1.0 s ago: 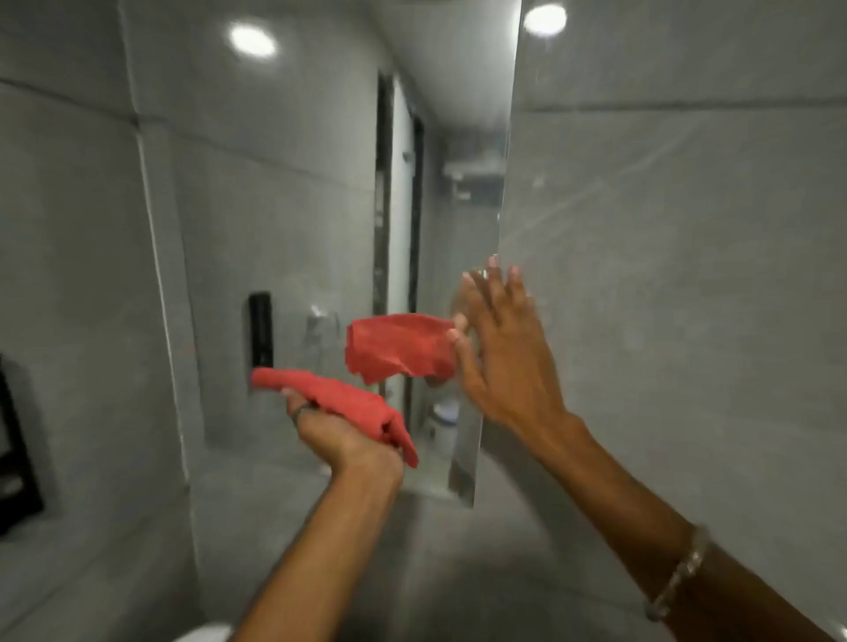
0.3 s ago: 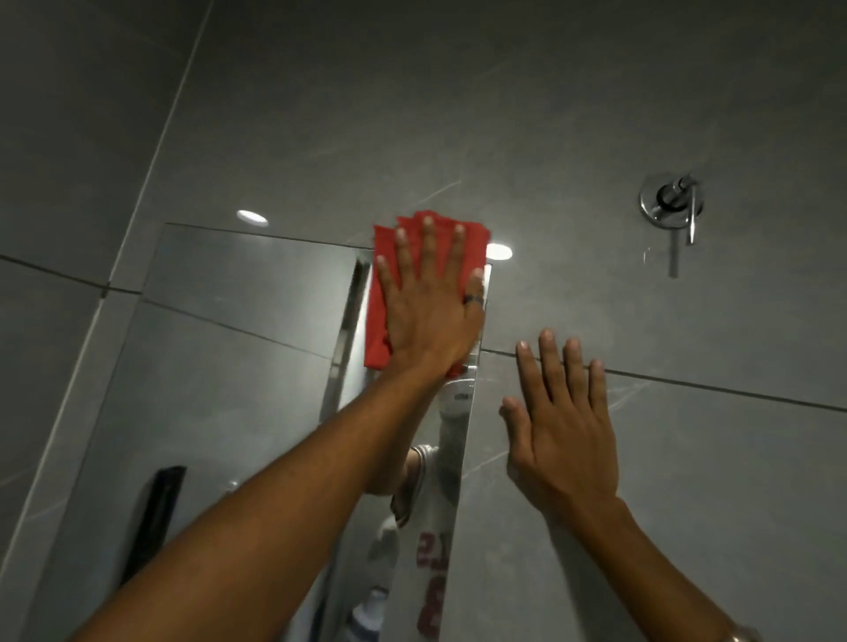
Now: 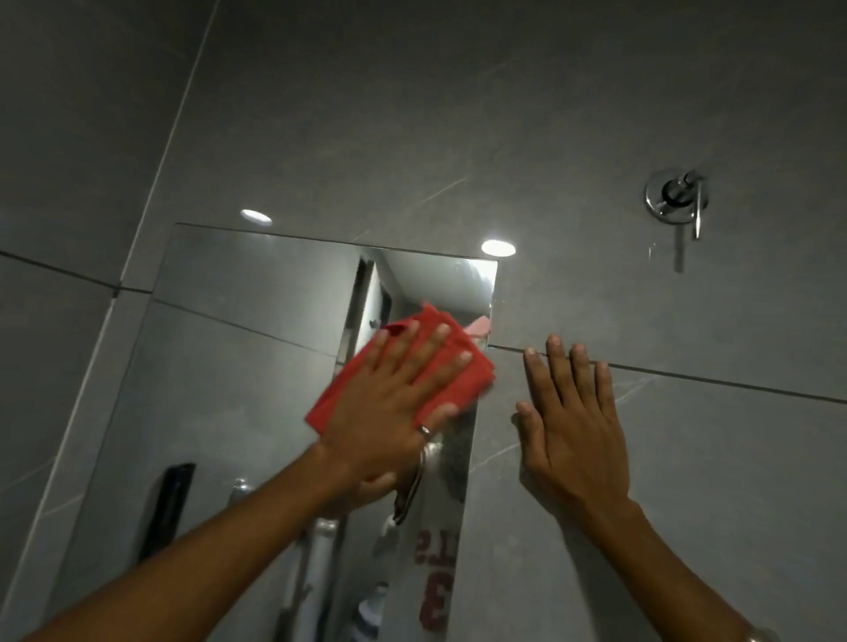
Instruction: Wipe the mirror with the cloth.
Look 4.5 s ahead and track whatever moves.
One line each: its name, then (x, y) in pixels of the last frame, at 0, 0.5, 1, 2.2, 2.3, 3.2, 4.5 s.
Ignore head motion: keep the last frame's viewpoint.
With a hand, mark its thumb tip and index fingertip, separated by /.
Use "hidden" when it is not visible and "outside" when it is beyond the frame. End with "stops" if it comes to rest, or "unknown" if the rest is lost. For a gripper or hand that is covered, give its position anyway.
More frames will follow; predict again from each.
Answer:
red cloth: (404, 373) (474, 303) (438, 330) outside outside (349, 294) outside
left hand: (450, 404)/(452, 342) (525, 314)/(509, 258) (489, 329)/(461, 272) outside outside (391, 299)/(378, 243) (93, 628)/(39, 624)
right hand: (523, 401)/(537, 349) (528, 401)/(542, 349) (528, 400)/(542, 348) (487, 583)/(504, 518) (487, 586)/(506, 520) (402, 343)/(420, 291) (259, 596)/(277, 516)

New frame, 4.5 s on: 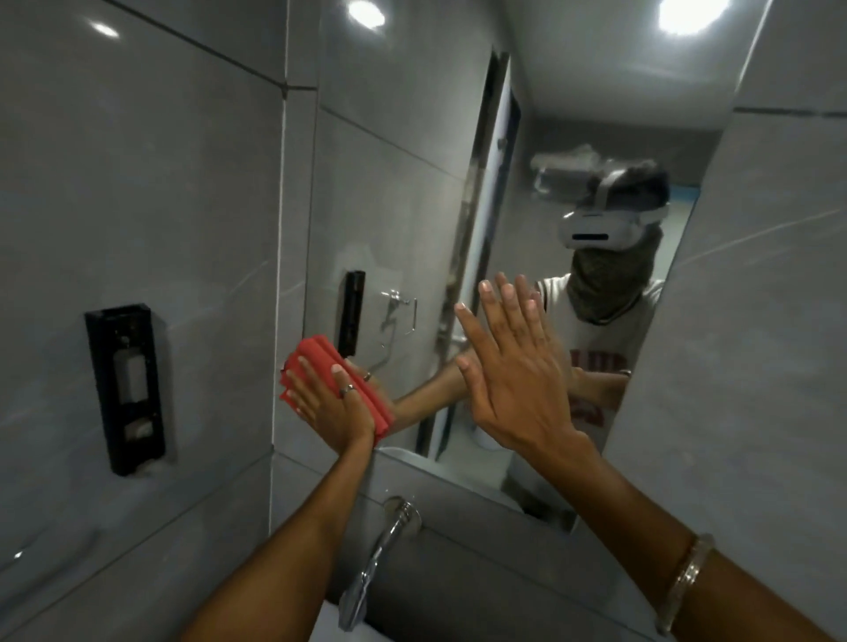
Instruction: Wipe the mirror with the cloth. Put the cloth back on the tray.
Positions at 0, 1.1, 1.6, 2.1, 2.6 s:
red cloth: (333, 388) (528, 174) (629, 271) (560, 555) outside
left hand: (335, 369)/(300, 363) (576, 134)/(509, 103) (704, 284)/(671, 212) (561, 605)/(571, 533) outside
right hand: (463, 355)/(469, 299) (702, 294)/(714, 235) (754, 327)/(779, 268) (681, 582)/(666, 546) outside

